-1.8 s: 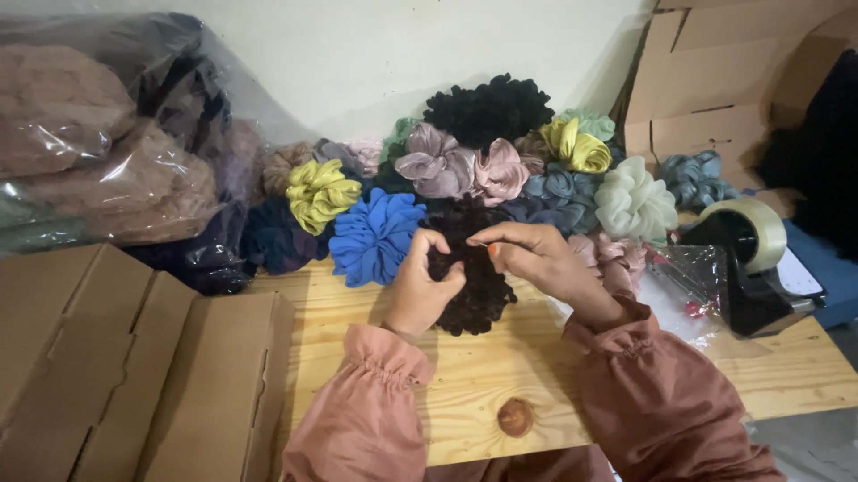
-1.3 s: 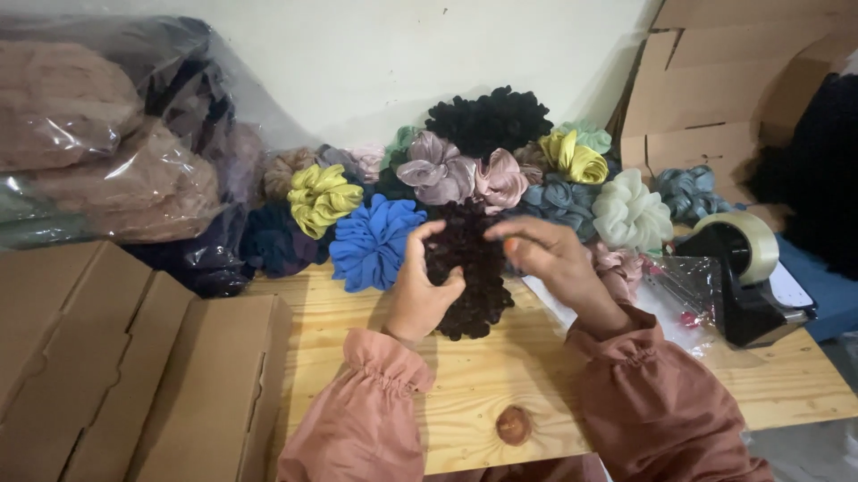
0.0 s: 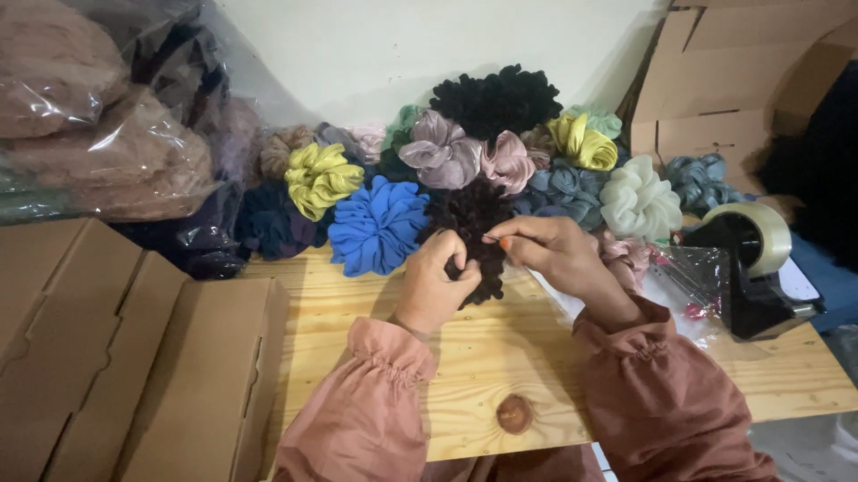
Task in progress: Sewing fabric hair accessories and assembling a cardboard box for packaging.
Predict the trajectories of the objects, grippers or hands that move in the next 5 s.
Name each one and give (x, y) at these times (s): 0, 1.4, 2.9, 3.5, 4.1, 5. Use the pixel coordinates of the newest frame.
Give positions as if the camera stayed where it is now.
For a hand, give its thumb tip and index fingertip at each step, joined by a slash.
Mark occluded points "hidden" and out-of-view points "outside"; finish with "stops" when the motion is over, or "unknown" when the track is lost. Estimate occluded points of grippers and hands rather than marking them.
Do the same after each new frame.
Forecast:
dark brown ruffled scrunchie: (471, 241) (464, 247) (465, 247) (466, 247) (466, 251) (467, 266)
thin metal needle: (495, 240) (500, 234) (508, 223) (492, 251) (505, 236) (489, 268)
left hand: (475, 263)/(456, 265) (448, 240)/(437, 226) (454, 248)/(442, 234) (460, 248)/(459, 215) (455, 253)/(465, 246) (460, 247)/(441, 225)
right hand: (505, 242)/(491, 234) (514, 236)/(492, 224) (517, 228)/(499, 211) (500, 254)/(479, 233) (519, 244)/(492, 227) (499, 269)/(476, 252)

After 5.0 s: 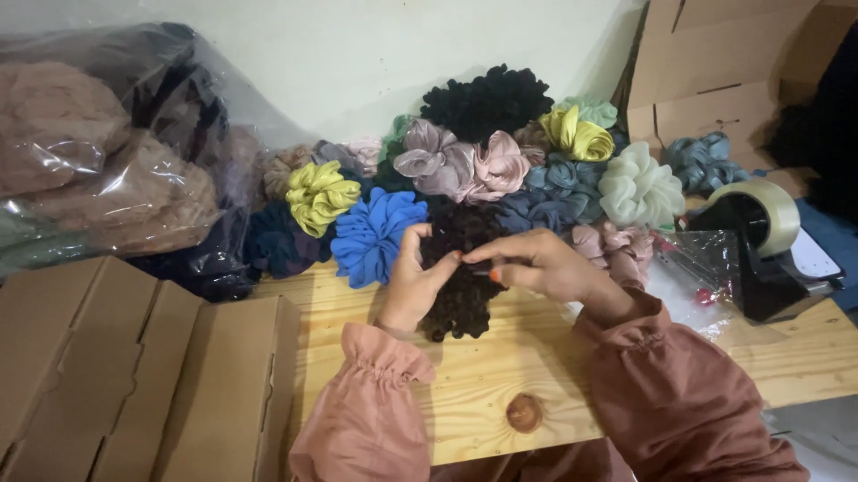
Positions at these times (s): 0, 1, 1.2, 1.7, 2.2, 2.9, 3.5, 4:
thin metal needle: (483, 272) (492, 242) (489, 243) (492, 243) (491, 242) (485, 249) (488, 246) (481, 258)
left hand: (456, 252)/(436, 232) (456, 249)/(451, 263) (463, 259)/(450, 266) (452, 260)/(440, 251) (469, 278)/(465, 260) (450, 252)/(446, 257) (467, 261)/(446, 257) (457, 261)/(455, 220)
right hand: (492, 271)/(468, 257) (503, 243)/(482, 247) (499, 242)/(478, 248) (501, 245)/(481, 236) (502, 246)/(482, 240) (496, 248)/(474, 236) (498, 246)/(482, 237) (489, 258)/(466, 238)

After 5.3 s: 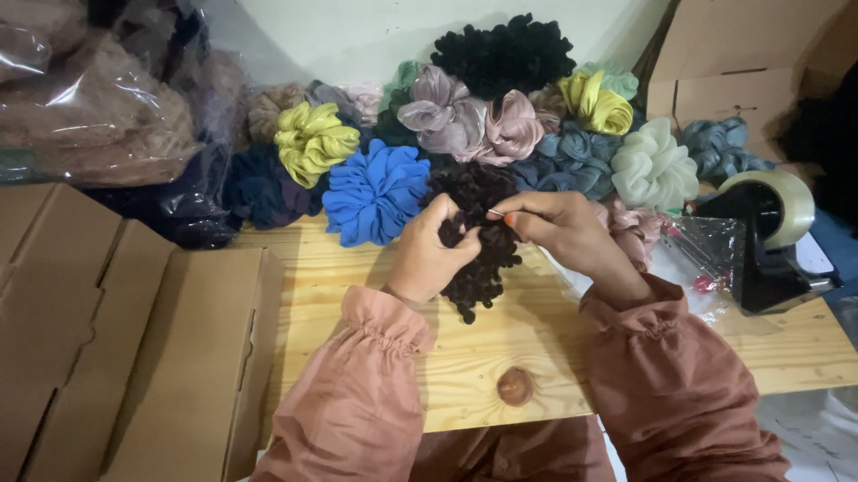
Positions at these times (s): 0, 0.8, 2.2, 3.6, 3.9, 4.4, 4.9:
left hand: (477, 232)/(459, 226) (473, 230)/(447, 216) (470, 228)/(451, 215) (468, 243)/(475, 228) (475, 247)/(481, 232) (477, 218)/(454, 216) (462, 228)/(451, 214)

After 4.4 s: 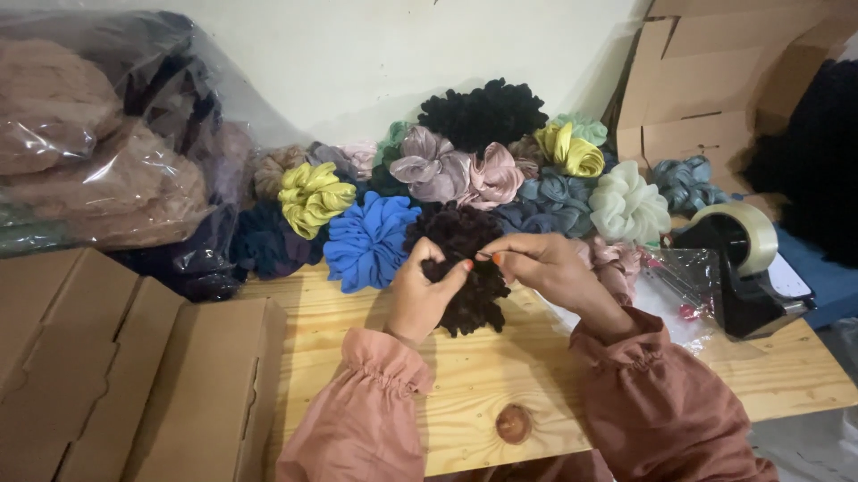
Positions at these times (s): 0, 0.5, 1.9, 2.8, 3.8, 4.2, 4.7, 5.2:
left hand: (465, 261)/(443, 260) (451, 270)/(440, 258) (446, 265)/(423, 223) (461, 268)/(435, 234) (462, 260)/(453, 267) (467, 275)/(450, 272) (461, 264)/(445, 238) (453, 273)/(457, 260)

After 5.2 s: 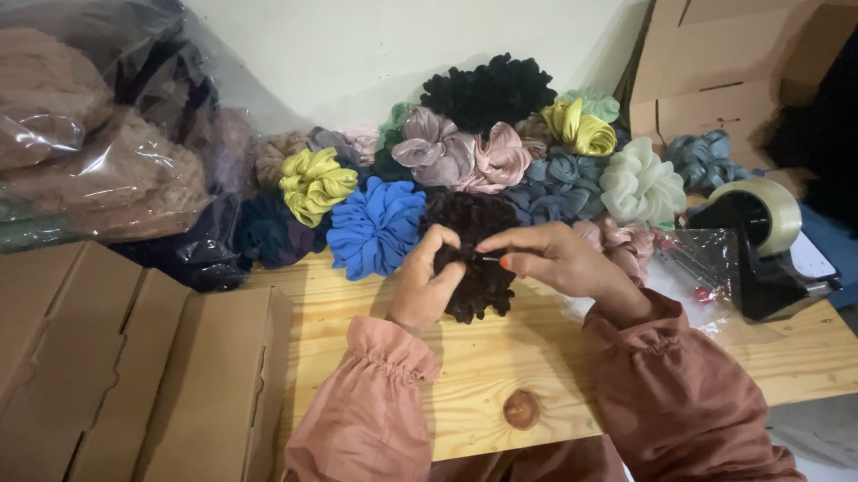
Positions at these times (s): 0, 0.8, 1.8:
thin metal needle: (492, 258) (497, 240) (497, 245)
left hand: (457, 260)/(460, 246) (456, 251)/(445, 245) (460, 255)/(440, 255)

